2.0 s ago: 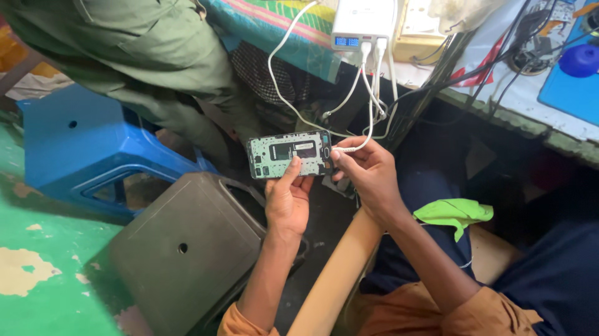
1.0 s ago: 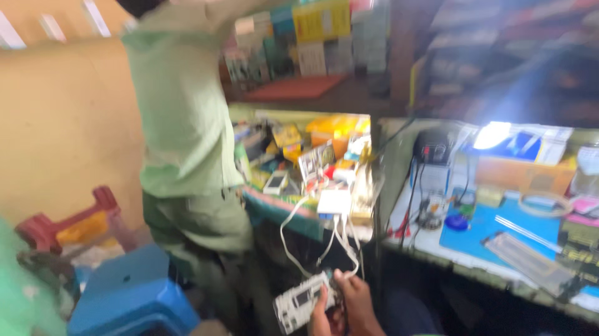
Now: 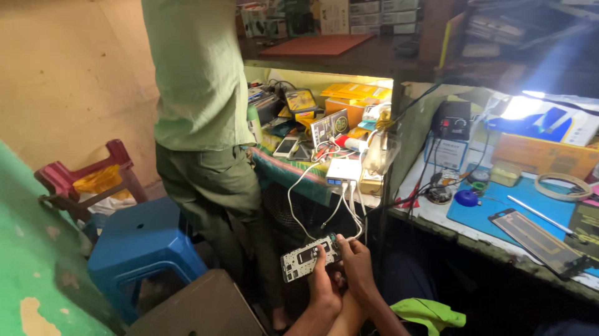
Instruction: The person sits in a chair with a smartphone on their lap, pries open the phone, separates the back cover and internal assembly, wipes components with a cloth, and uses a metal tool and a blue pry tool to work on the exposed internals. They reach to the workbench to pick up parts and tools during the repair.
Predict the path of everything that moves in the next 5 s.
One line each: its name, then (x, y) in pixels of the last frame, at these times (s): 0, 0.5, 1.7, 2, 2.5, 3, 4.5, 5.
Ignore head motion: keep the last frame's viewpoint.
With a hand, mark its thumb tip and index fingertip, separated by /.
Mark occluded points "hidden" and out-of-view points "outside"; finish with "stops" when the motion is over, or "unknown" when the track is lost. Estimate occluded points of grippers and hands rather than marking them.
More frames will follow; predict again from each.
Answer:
right hand: (337, 227)/(333, 241) (338, 231)/(333, 244) (339, 223)/(333, 225) (338, 223)/(333, 225) (339, 225)/(334, 226) (339, 224)/(333, 225) (348, 228)/(348, 228) (340, 226)/(334, 241)

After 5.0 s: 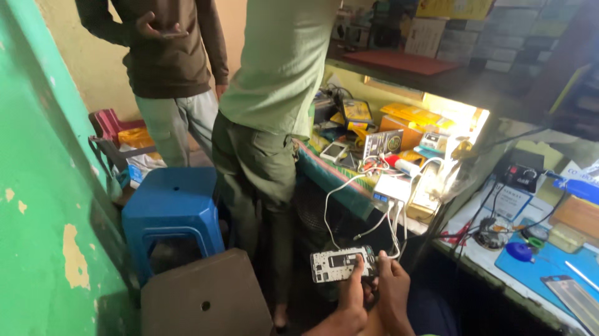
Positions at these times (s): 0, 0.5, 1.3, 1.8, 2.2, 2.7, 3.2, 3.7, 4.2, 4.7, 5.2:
opened Samsung smartphone: (343, 264) (344, 264) (343, 266) (346, 266) (357, 266) (399, 311) outside outside outside outside outside
left hand: (361, 243)/(369, 258) (366, 247)/(370, 259) (369, 245)/(370, 259) (374, 248)/(374, 250) (383, 260)/(375, 234) (420, 331)/(428, 310) outside outside outside outside outside
right hand: (382, 245)/(371, 257) (377, 246)/(370, 259) (378, 238)/(370, 255) (379, 233)/(362, 256) (379, 257)/(375, 266) (571, 311)/(587, 311) (544, 300)/(582, 277) outside outside outside outside

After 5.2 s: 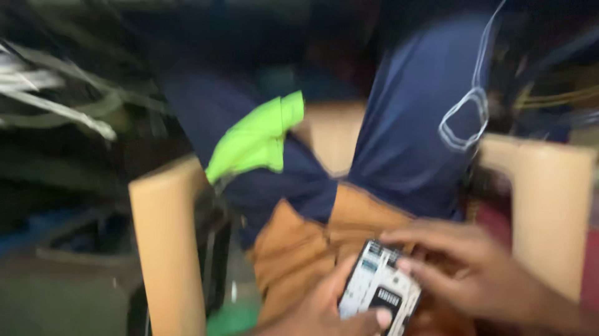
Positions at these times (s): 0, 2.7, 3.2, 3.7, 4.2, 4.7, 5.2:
opened Samsung smartphone: (379, 294) hidden (407, 172) (397, 224) stops
slim silver metal blade tool: hidden hidden hidden (473, 206) (447, 194) (434, 193) (425, 195)

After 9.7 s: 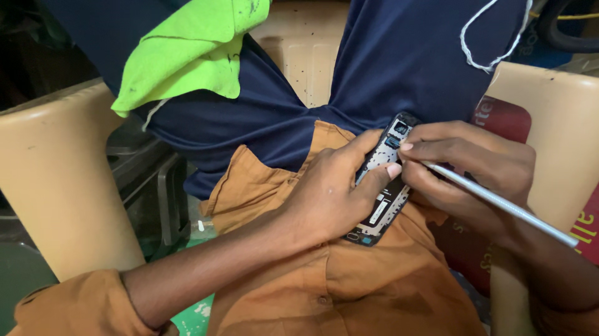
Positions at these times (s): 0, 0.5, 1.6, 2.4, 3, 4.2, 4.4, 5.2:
opened Samsung smartphone: (383, 180) (382, 180) (383, 186) (384, 165) (366, 160) (367, 164) (364, 168) (349, 160)
slim silver metal blade tool: (496, 202) (495, 198) (493, 169) hidden hidden hidden hidden hidden
blue and yellow toothbrush: hidden hidden hidden hidden hidden (452, 153) (420, 140) (399, 139)
left hand: (395, 166)/(396, 142) (393, 167)/(395, 140) (374, 163)/(374, 151) (383, 136)/(368, 130) (367, 118)/(373, 111) (346, 60)/(353, 88) (341, 54)/(351, 79) outside
right hand: (406, 160)/(410, 145) (408, 161)/(411, 147) (413, 168)/(415, 158) unknown

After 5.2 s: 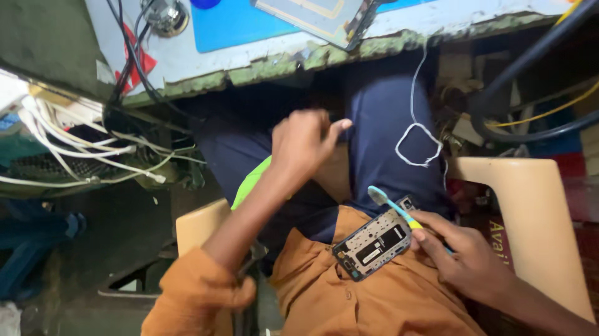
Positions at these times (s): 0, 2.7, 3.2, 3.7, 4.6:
blue and yellow toothbrush: (411, 221) hidden hidden hidden outside

